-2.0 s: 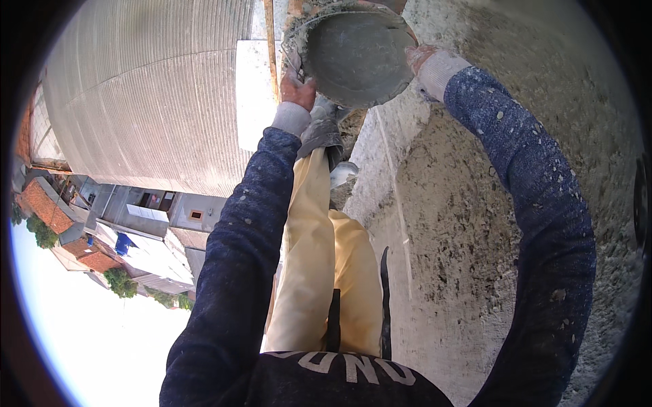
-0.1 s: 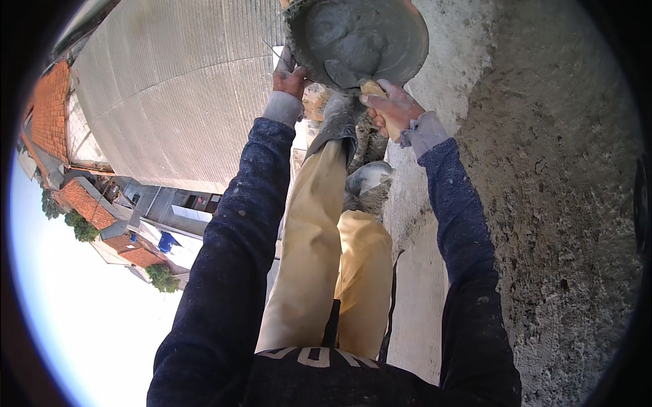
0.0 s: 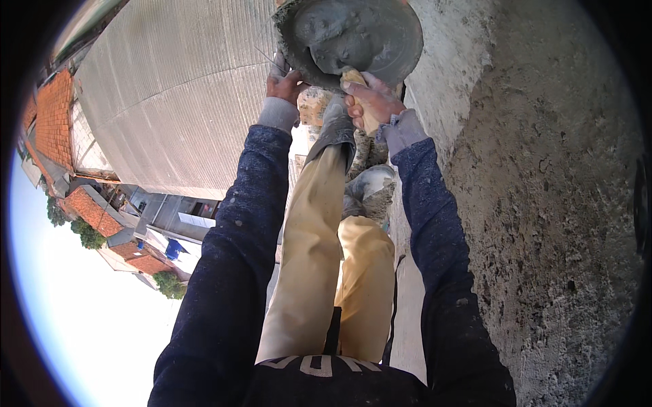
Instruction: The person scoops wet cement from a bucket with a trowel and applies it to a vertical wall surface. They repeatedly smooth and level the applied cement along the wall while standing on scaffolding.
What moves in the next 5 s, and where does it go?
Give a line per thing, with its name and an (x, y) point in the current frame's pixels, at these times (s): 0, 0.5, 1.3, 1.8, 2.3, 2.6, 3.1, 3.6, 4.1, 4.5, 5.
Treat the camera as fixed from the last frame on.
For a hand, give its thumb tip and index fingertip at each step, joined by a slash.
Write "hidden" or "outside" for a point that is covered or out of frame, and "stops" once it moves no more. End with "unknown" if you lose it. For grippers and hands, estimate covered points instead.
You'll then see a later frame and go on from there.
gray cement bucket: (348, 41) (353, 29) (351, 26) (359, 26) (350, 21) (351, 22) (360, 21) (357, 21) (358, 21) (356, 22) (364, 22)
wooden-handled trowel: (344, 67) (380, 80) (368, 87) (374, 69) (356, 45) (404, 49) (372, 65) (365, 49) (389, 42) (430, 69) (386, 71)
left hand: (299, 72)/(288, 43) (302, 66)/(299, 55) (301, 66)/(296, 59) (322, 67)/(312, 51) (309, 58)/(300, 43) (309, 60)/(302, 45) (328, 68)/(314, 47) (320, 65)/(305, 47) (322, 65)/(305, 40) (322, 66)/(306, 50) (333, 70)/(312, 51)
right hand: (345, 85)/(346, 83) (408, 113)/(380, 103) (390, 121)/(398, 109) (377, 99)/(391, 81) (381, 89)/(382, 58) (455, 99)/(447, 65) (372, 98)/(382, 76) (378, 60)/(371, 71) (408, 52)/(407, 70) (452, 84)/(457, 72) (398, 103)/(400, 80)

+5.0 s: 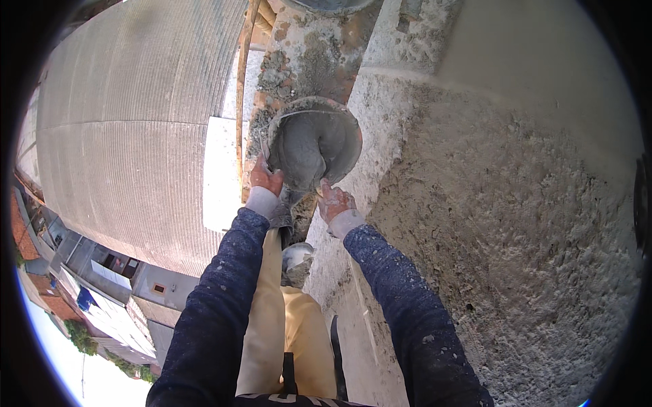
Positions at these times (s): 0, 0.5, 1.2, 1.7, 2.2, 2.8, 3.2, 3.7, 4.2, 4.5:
wooden-handled trowel: (318, 173) (347, 152) (329, 163) (330, 185) (331, 281) (303, 311) (320, 278) (318, 278) (327, 286) (324, 284)
left hand: (280, 170)/(266, 150) (266, 161)/(256, 140) (253, 154)/(251, 142) (235, 136)/(226, 121) (268, 185)/(260, 154) (305, 284)/(310, 265) (310, 301)/(301, 294) (315, 284)/(309, 284) (324, 294)/(316, 291) (322, 293)/(313, 288)
right hand: (324, 199)/(327, 181) (355, 201)/(361, 177) (321, 211)/(333, 181) (310, 240)/(328, 215) (307, 304)/(319, 298) (280, 315)/(285, 316) (296, 303)/(310, 294) (268, 308)/(266, 306) (259, 291)/(256, 289) (263, 294)/(261, 297)

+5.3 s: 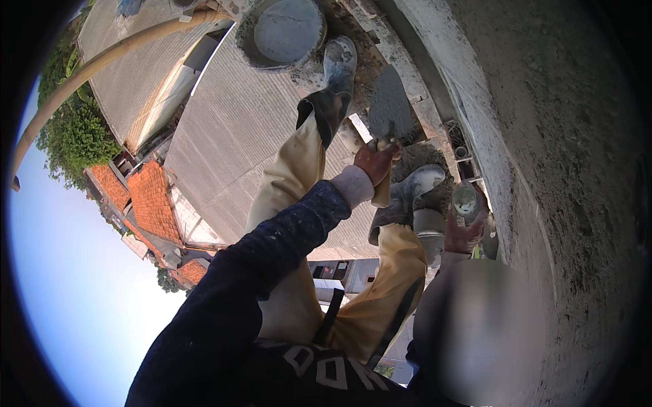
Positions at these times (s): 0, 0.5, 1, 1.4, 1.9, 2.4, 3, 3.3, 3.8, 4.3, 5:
wooden-handled trowel: (387, 127) (387, 128) (387, 128) (384, 133) (391, 139) (401, 149) (408, 156) (413, 154) (423, 167) (454, 177) (430, 125)
white water bucket: (429, 232) (429, 232) (429, 232) (429, 232) (427, 241) (435, 265) (433, 269) (437, 269) (446, 294) hidden hidden
bluish plastic bottle scoop: (467, 200) (289, 59) (408, 106) (434, 258) hidden hidden hidden hidden hidden hidden hidden
left hand: (398, 147)/(392, 149) (397, 184)/(401, 175) (396, 157)/(394, 153) (392, 151)/(388, 151) (394, 158)/(385, 152) (400, 166)/(391, 159) (408, 173)/(399, 166) (415, 173)/(405, 170) (424, 193)/(423, 184) (423, 209)/(422, 190) (290, 59)/(300, 67)
right hand: (452, 205)/(479, 191) (298, 82)/(313, 44) (406, 134)/(428, 95) (427, 254)/(448, 254) (419, 236)/(425, 217) (424, 269)/(431, 250) (428, 271)/(431, 257) (434, 261)/(441, 243) (462, 225)/(470, 208) (437, 212)/(433, 205) (434, 172)/(432, 161)

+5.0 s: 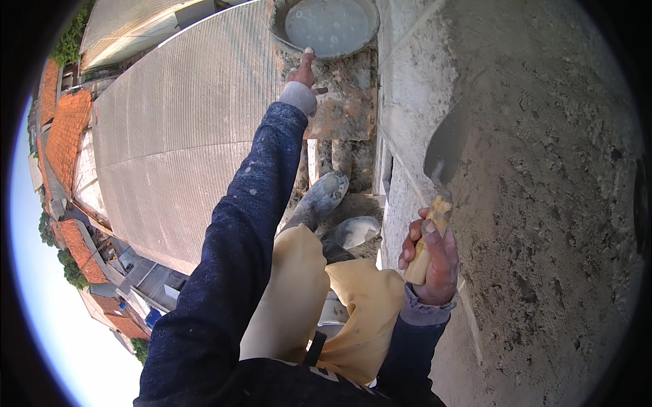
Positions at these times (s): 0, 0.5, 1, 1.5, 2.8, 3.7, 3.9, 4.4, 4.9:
gray cement bucket: (325, 24) (325, 24) (326, 24) (310, 96) (308, 103) stops
wooden-handled trowel: (440, 178) (451, 142) (493, 201) (435, 131) (332, 116) (336, 111) (341, 121) (330, 82) (338, 114)
left hand: (308, 51)/(303, 66) (304, 39)/(301, 45) (309, 46)/(312, 45) (287, 117)/(289, 118) (278, 107)/(271, 96) (276, 102)/(275, 93) (268, 103)/(271, 95) (279, 104)/(274, 93) (273, 101)/(271, 92)
right hand: (430, 223)/(422, 212) (453, 199)/(436, 176) (466, 278)/(465, 235) (425, 210)/(449, 180) (355, 130)/(355, 113) (360, 125)/(354, 106) (363, 132)/(363, 114) (361, 96)/(345, 82) (375, 132)/(370, 109)

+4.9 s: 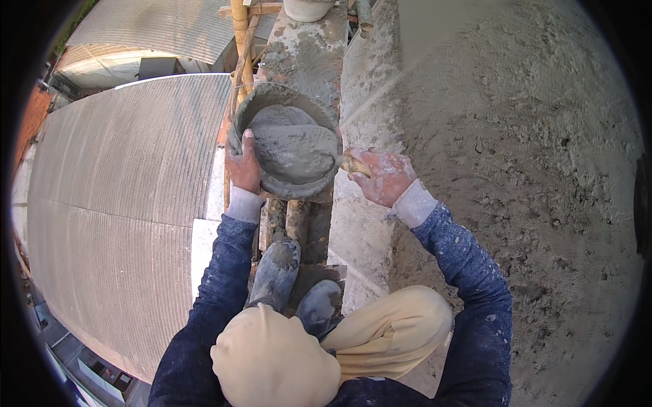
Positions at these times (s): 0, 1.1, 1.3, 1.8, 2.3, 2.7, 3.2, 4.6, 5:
gray cement bucket: (286, 141) (280, 146) (278, 145) (282, 145) (296, 141) (279, 147) (277, 146) (277, 147) (299, 145)
wooden-handled trowel: (318, 156) (313, 159) (319, 164) (557, 169) (322, 160) (322, 157) (468, 142) (466, 184) (370, 147)
left hand: (249, 130)/(243, 127) (249, 145)/(233, 142) (245, 150)/(232, 141) (252, 149)/(239, 137) (271, 145)/(248, 135) (243, 149)/(226, 147) (239, 150)/(220, 153) (243, 157)/(227, 146) (273, 155)/(246, 142)
right hand: (357, 176)/(353, 153) (344, 190)/(346, 168) (360, 199)/(363, 178) (556, 201)/(560, 191) (348, 180)/(344, 158) (362, 196)/(363, 170) (466, 160)/(465, 158) (466, 213)/(470, 206) (394, 185)/(394, 162)

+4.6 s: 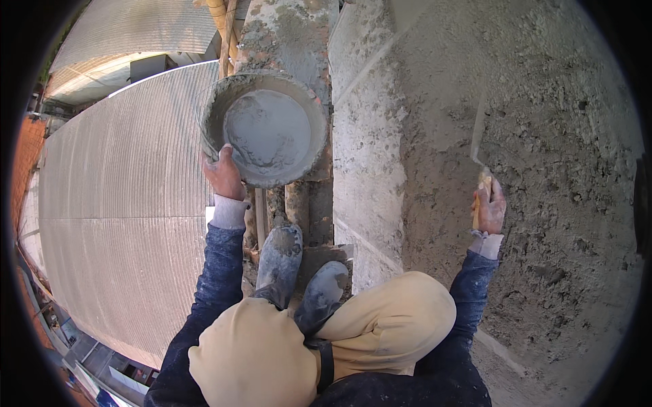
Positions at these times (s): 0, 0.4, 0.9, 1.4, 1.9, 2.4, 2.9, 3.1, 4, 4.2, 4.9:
gray cement bucket: (264, 129) (284, 124) (277, 128) (275, 128) (284, 126) (280, 126) stops
wooden-handled trowel: (476, 151) (361, 117) (328, 149) (567, 185) (313, 137) (440, 124) (470, 128) (489, 102) (574, 62) (582, 54) hidden
left hand: (228, 146)/(213, 137) (256, 140)/(228, 130) (241, 136)/(224, 126) (240, 140)/(223, 129) (249, 139)/(229, 133) (244, 136)/(224, 127) (243, 139)/(225, 131) (241, 139)/(220, 132) (240, 140)/(222, 136) (240, 139)/(223, 136) (241, 141)/(221, 141)
right hand: (477, 183)/(481, 175) (393, 157)/(391, 132) (370, 188)/(371, 160) (564, 226)/(564, 209) (335, 163)/(330, 142) (476, 154)/(473, 139) (499, 173)/(502, 155) (495, 128)/(497, 119) (588, 92)/(589, 95) (597, 83)/(600, 85) unknown

